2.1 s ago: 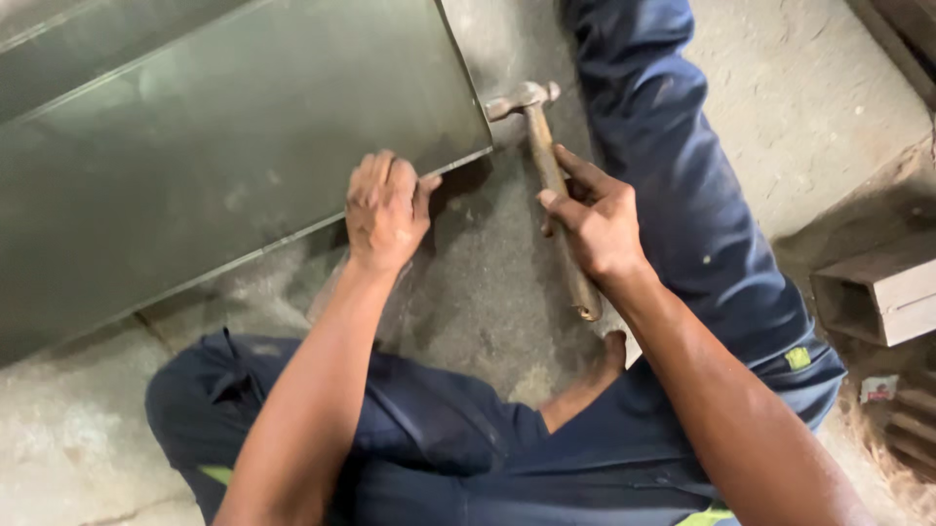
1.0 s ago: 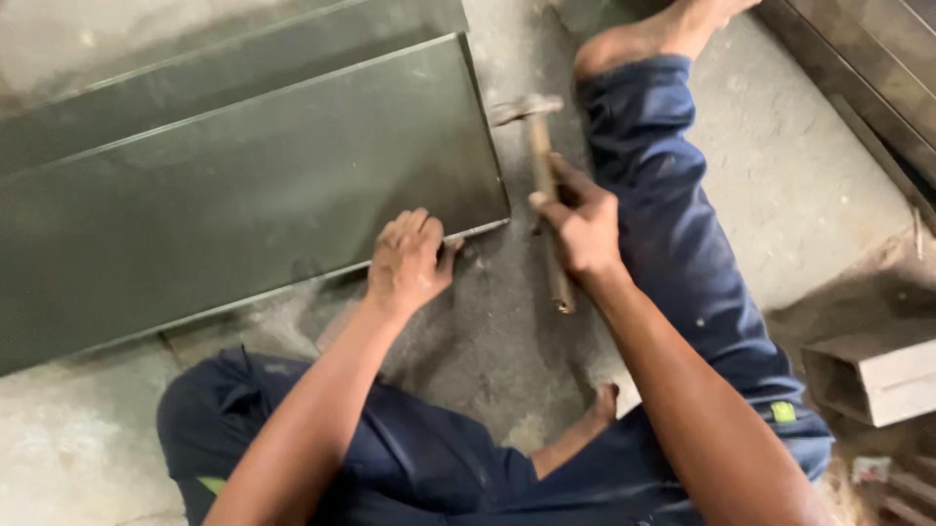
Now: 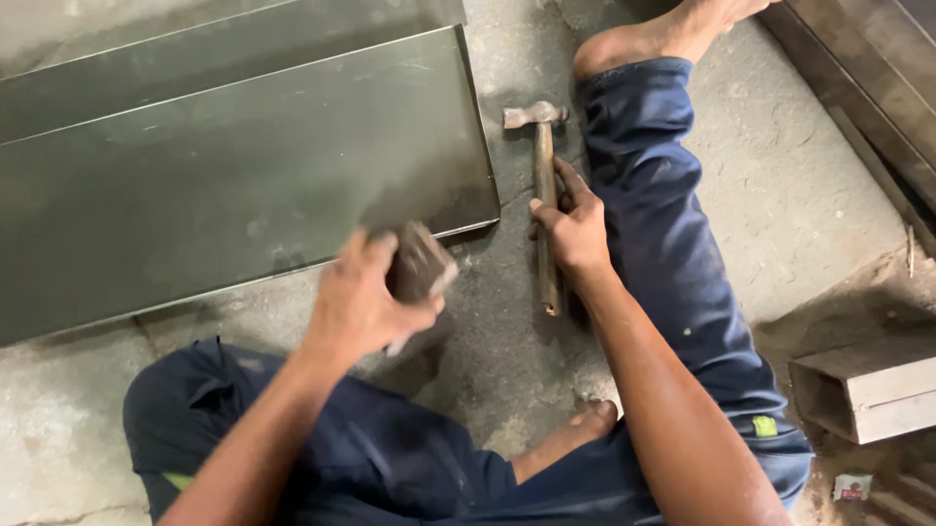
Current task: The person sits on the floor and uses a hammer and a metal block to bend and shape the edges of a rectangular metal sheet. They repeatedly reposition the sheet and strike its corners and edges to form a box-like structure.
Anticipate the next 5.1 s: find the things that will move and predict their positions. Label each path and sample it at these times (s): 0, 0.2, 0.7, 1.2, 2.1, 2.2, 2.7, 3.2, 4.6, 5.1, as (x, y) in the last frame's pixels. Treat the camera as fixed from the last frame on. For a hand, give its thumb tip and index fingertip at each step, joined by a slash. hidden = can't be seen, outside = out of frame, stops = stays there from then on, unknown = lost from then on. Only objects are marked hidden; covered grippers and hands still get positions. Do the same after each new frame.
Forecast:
folded metal sheet: (227, 168) (227, 168) (227, 168) (227, 168) (227, 168) (227, 168) (227, 168) (227, 168) hidden (191, 193)
ball-peen hammer with wooden handle: (546, 194) (542, 191) (528, 95) (544, 106) (522, 122) (523, 116) (566, 182) (555, 193) (494, 169) (524, 197)
rectangular metal block: (412, 281) (399, 137) (424, 57) (427, 61) (429, 71) (435, 68) (411, 109) (438, 354) stops
left hand: (431, 307)/(391, 252) (412, 179)/(380, 116) (420, 109)/(414, 27) (422, 111)/(417, 24) (424, 120)/(422, 40) (425, 123)/(421, 42) (417, 167)/(398, 75) (462, 315)/(459, 259) unknown
right hand: (534, 206)/(552, 158) (530, 196)/(546, 159) (512, 96)/(532, 63) (528, 109)/(550, 76) (511, 127)/(531, 91) (512, 121)/(534, 88) (550, 174)/(567, 139) (548, 171)/(561, 138) (489, 163)/(508, 126) (516, 187)/(532, 152)

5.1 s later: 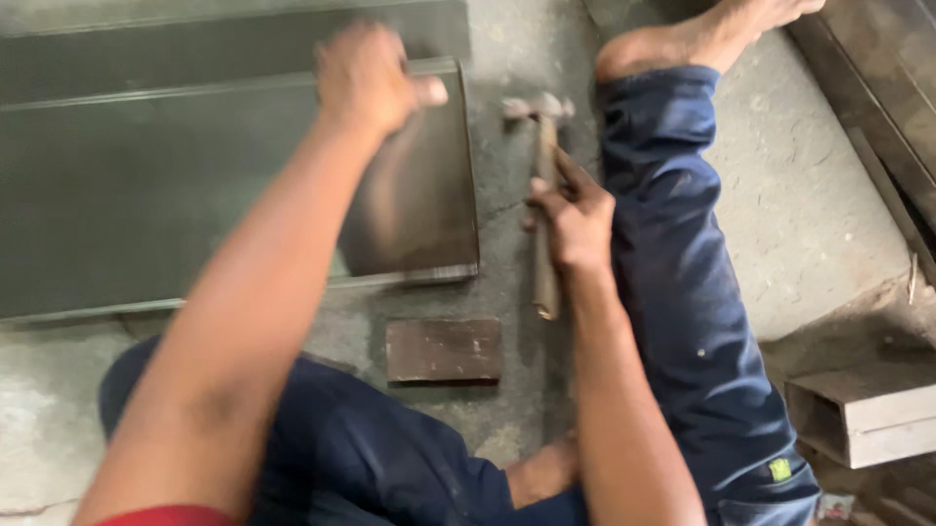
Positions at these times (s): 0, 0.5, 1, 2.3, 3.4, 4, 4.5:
folded metal sheet: (183, 168) (174, 194) (197, 178) (22, 188) outside outside outside
ball-peen hammer with wooden handle: (547, 194) (551, 218) (531, 265) (531, 265) (694, 368) (618, 417) (598, 452)
rectangular metal block: (443, 351) (456, 354) (388, 344) (379, 130) (384, 249) (347, 243) (348, 305)
left hand: (435, 86)/(394, 58) (433, 384)/(462, 319) (391, 360)/(425, 294) (330, 170)/(322, 35) (317, 271)/(266, 140) (300, 265)/(222, 153) (309, 308)/(214, 200)
right hand: (534, 182)/(550, 147) (550, 195)/(569, 177) (504, 49)/(492, 69) (470, 145)/(471, 133) (642, 357)/(681, 258) (593, 408)/(626, 310) (581, 438)/(603, 326)

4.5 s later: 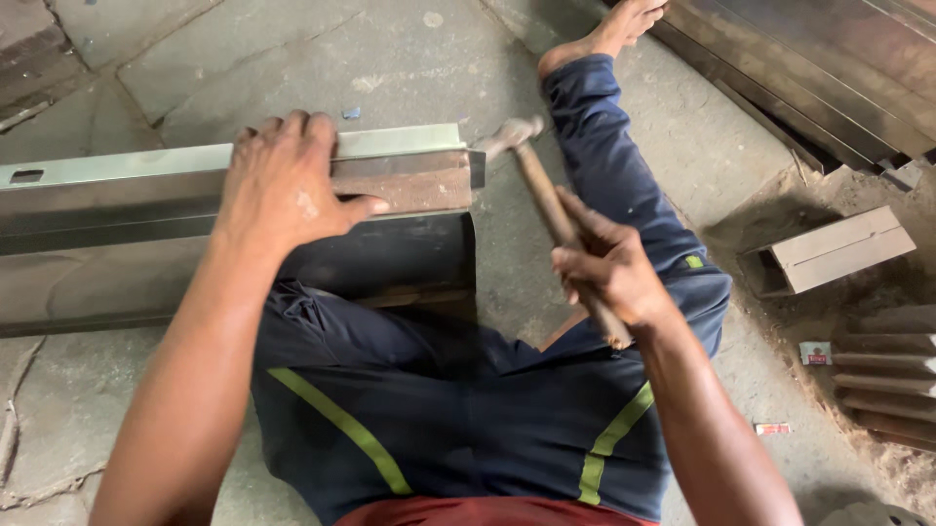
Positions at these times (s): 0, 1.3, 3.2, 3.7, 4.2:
folded metal sheet: (139, 241) (155, 231) hidden (95, 218) (86, 217)
ball-peen hammer with wooden handle: (563, 226) (582, 240) (525, 248) (520, 242) (507, 219)
rectangular metal block: (402, 186) (416, 179) hidden (394, 164) (392, 155)
left hand: (374, 207)/(324, 135) (436, 196)/(385, 133) unknown
right hand: (561, 258)/(561, 193) (554, 273)/(576, 214) (494, 282)/(528, 234) (496, 280)/(534, 227) (494, 262)/(530, 204)

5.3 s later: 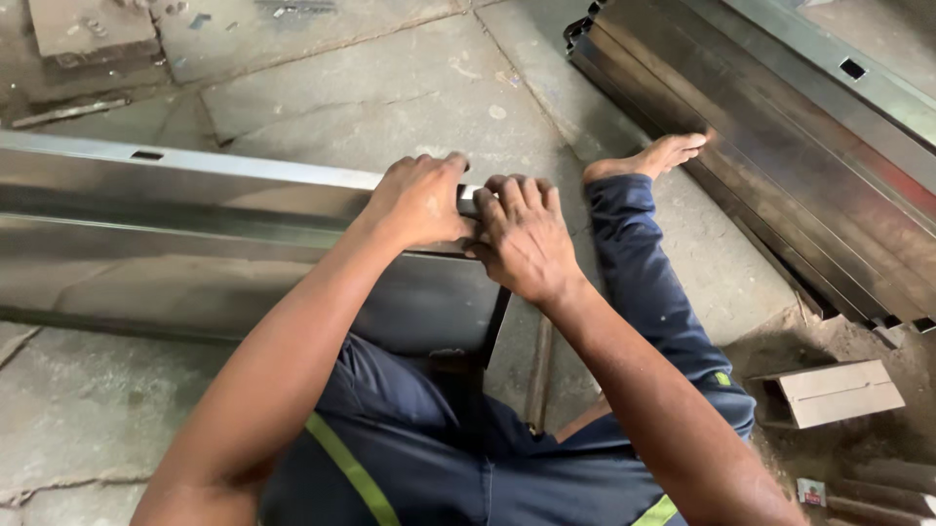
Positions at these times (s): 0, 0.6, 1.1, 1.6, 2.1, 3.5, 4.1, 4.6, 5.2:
folded metal sheet: (190, 241) (163, 234) (132, 200) (184, 187) (206, 195) (337, 178) (338, 162) (321, 163) (326, 176)
rectangular metal block: (475, 226) (505, 331) (574, 312) (548, 324) stops
left hand: (468, 234)/(456, 176) (378, 216)/(343, 176) (362, 138)/(304, 119) (423, 149)/(375, 118) (419, 154)/(391, 120) (336, 155)/(280, 93) (325, 135)/(277, 86) (295, 147)/(238, 99) (160, 160)/(87, 154)
right hand: (468, 252)/(477, 195) (555, 339)/(542, 298) (598, 319)/(596, 305) (510, 243)/(504, 198) (418, 142)/(432, 91) (391, 138)/(396, 83) (339, 122)/(329, 66) (302, 137)/(309, 72) (313, 145)/(321, 80)

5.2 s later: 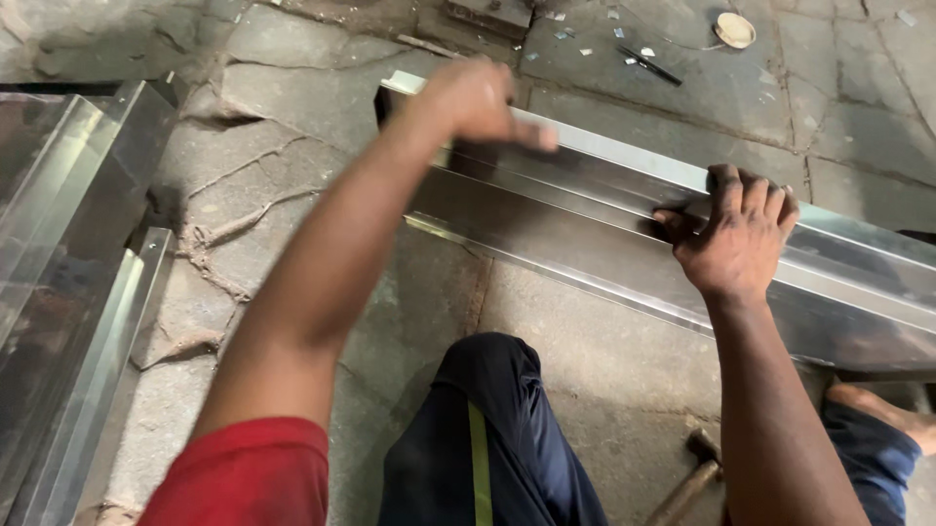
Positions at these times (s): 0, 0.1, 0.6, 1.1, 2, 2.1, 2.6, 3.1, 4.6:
folded metal sheet: (651, 248) (653, 244) (663, 246) (668, 237) (665, 242) (674, 235) (643, 218) (625, 214) (622, 210)
left hand: (546, 147)/(496, 105) (547, 107)/(489, 101) (536, 92)/(499, 103) (609, 216)/(644, 131) (547, 170)/(589, 84) (580, 197)/(620, 98) (683, 201)/(692, 122) (671, 191)/(669, 138) (756, 231)/(777, 165)
right hand: (657, 215)/(719, 174) (656, 215)/(721, 178) (663, 219)/(723, 176) (708, 245)/(787, 166) (696, 241)/(771, 173) (702, 237)/(784, 171) (638, 440)/(669, 410) (651, 434)/(682, 415) (659, 411)/(682, 390)

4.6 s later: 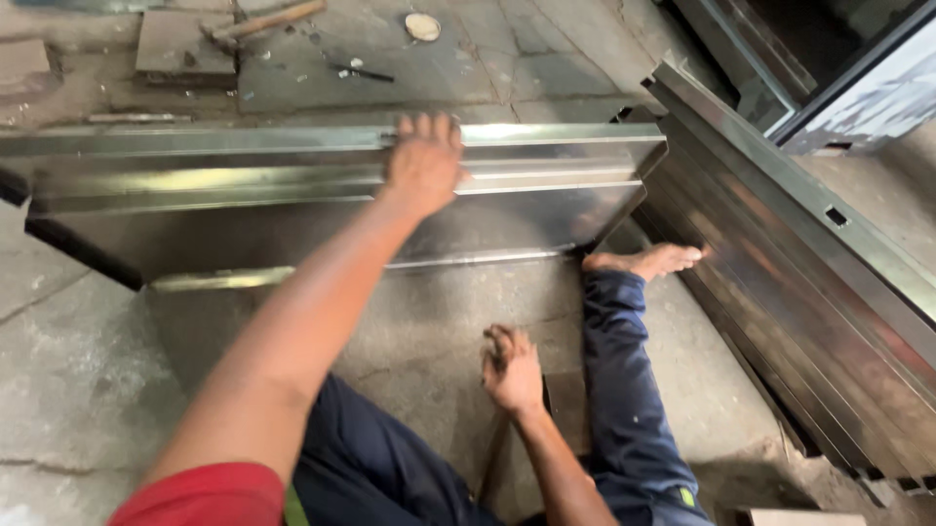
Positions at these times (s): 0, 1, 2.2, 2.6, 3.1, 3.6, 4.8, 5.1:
folded metal sheet: (358, 205) (354, 203) (409, 220) (391, 206) (403, 212) (408, 219) (419, 225) (415, 220)
left hand: (464, 174)/(446, 119) (457, 169)/(450, 118) (410, 182)/(393, 131) (392, 179)/(369, 134) (364, 185)/(325, 127) (308, 190)/(262, 141) (295, 193)/(240, 151) (295, 194)/(239, 153)
right hand: (485, 349)/(490, 322) (480, 171)/(483, 125) (489, 287)/(479, 254) (398, 166)/(406, 132) (409, 180)/(409, 128) (423, 193)/(430, 132) (430, 202)/(441, 144) (428, 200)/(437, 145)

